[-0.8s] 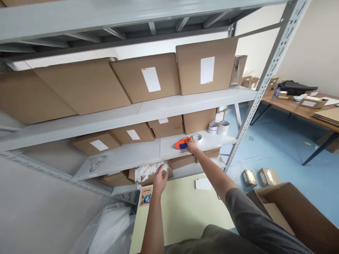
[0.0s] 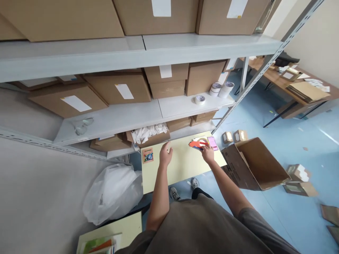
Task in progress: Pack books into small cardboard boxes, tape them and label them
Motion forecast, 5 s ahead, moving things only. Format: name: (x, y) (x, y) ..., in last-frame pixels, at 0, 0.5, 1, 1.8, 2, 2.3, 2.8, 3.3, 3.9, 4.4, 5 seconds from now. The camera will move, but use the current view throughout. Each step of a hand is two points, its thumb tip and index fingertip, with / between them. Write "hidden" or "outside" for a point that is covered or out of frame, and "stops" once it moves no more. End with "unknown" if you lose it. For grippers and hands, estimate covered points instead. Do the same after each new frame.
orange and blue tape dispenser: (198, 145) (202, 154) (205, 157) stops
white foam wrapping sheet: hidden hidden hidden hidden (112, 192) (112, 192) (111, 194) (104, 206) (90, 217) outside (100, 191)
left hand: (172, 147)/(172, 140) (179, 159)/(179, 153) (173, 168)/(171, 161) (119, 206)/(117, 201) (111, 206)/(106, 200) (107, 209)/(101, 204) (106, 208)/(104, 201) (97, 213)/(101, 207) (83, 220)/(90, 217) outside (82, 204)/(84, 201)
right hand: (201, 149)/(200, 148) (205, 159)/(202, 157) (188, 153)/(185, 147) (133, 183)/(131, 176) (131, 181)/(130, 175) (132, 180)/(132, 172) (127, 185)/(128, 180) (111, 201)/(111, 194) (100, 208)/(102, 198) (110, 200)/(112, 191) (124, 172)/(125, 159)

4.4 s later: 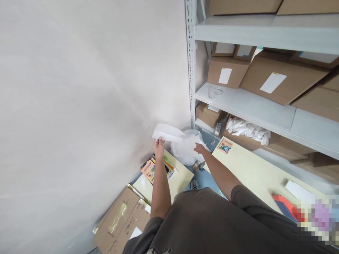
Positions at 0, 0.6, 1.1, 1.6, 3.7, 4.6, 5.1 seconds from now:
small pink book: (225, 147) (225, 147) (225, 147) (225, 147) (224, 144) (231, 168) (230, 168)
white foam wrapping sheet: (168, 133) (211, 138) (263, 165) (245, 170) (242, 170) (243, 176) (242, 173)
left hand: (161, 136)/(163, 139) (199, 136)/(198, 135) (241, 155)/(237, 154) unknown
right hand: (191, 145)/(192, 141) (223, 141)/(227, 132) (271, 181)/(275, 169) (255, 187)/(262, 177) unknown

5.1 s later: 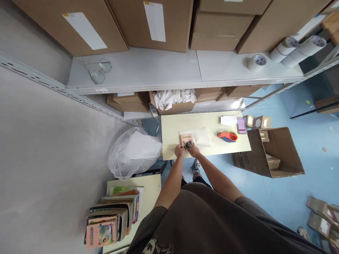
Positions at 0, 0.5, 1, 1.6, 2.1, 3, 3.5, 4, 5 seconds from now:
small pink book: (186, 141) (183, 141) (187, 140) (191, 140) (189, 139) (195, 138) (179, 132) (169, 127) (173, 126)
white foam wrapping sheet: (195, 139) (192, 139) (193, 140) (192, 139) (191, 139) (196, 137) (179, 130) (169, 125) (173, 124)
left hand: (184, 146)/(184, 147) (180, 147)/(180, 146) (185, 145)/(185, 145) (198, 154)/(198, 147) (184, 146)/(184, 144) (196, 142)/(196, 140) (175, 132)/(175, 133) (166, 125)/(166, 124) (234, 120)/(230, 114)
right hand: (188, 149)/(187, 142) (186, 149)/(183, 142) (184, 142)/(184, 140) (198, 142)/(196, 140) (195, 145)/(192, 141) (202, 142)/(200, 140) (185, 133)/(183, 131) (176, 126)/(175, 124) (249, 125)/(248, 122)

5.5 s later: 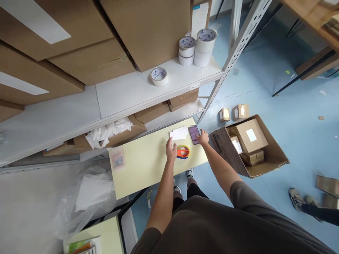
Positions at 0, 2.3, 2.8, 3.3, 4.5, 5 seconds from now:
left hand: (175, 142)/(172, 136) outside outside outside outside outside
right hand: (196, 135)/(199, 130) outside outside outside outside (109, 217)/(96, 199)

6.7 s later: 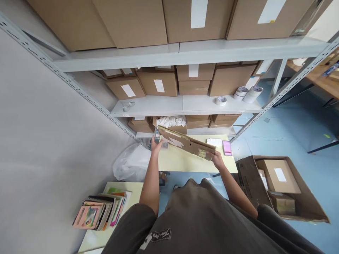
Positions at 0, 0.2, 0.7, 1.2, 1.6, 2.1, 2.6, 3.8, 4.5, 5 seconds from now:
small cardboard box with white labels and old tape: (186, 143) (182, 147) (179, 151) (184, 154) (187, 156) (187, 157) (187, 160) (187, 158) stops
left hand: (165, 138)/(156, 134) (159, 138)/(156, 135) (164, 150)/(159, 148) (166, 151)/(167, 152) (175, 153)/(173, 148) (182, 157)/(177, 155) (179, 165)/(178, 165) (177, 165)/(177, 150) (181, 152)/(177, 140) (171, 162)/(169, 153)
right hand: (207, 152)/(206, 151) (205, 151)/(204, 150) (198, 149)/(197, 143) (203, 153)/(203, 145) (207, 154)/(206, 148) (207, 154)/(207, 149) (203, 155)/(205, 151) (205, 151)/(208, 152) (196, 158)/(198, 155) (207, 154)/(205, 152)

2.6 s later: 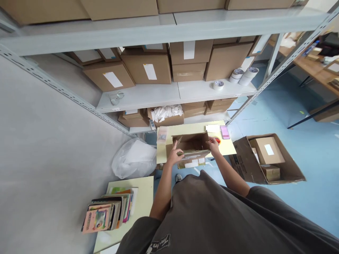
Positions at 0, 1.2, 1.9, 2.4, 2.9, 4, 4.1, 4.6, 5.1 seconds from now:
orange and blue tape dispenser: (218, 141) (218, 141) (218, 141) (218, 141) (218, 141) (216, 139) (218, 139) (207, 136) (200, 138)
left hand: (184, 155)/(183, 154) (182, 155)/(179, 140) (183, 142)/(178, 131) (175, 153)/(171, 145) (180, 142)/(174, 137) (178, 137)/(171, 135) (180, 137)/(171, 134) (186, 136)/(178, 133) (188, 134)/(188, 135)
right hand: (206, 141)/(206, 138) (207, 138)/(210, 138) (200, 145)/(200, 142) (210, 140)/(207, 138) (202, 146)/(202, 138) (216, 143)/(216, 141) (218, 143)/(218, 141) (207, 139)/(208, 138) (199, 140)/(202, 138)

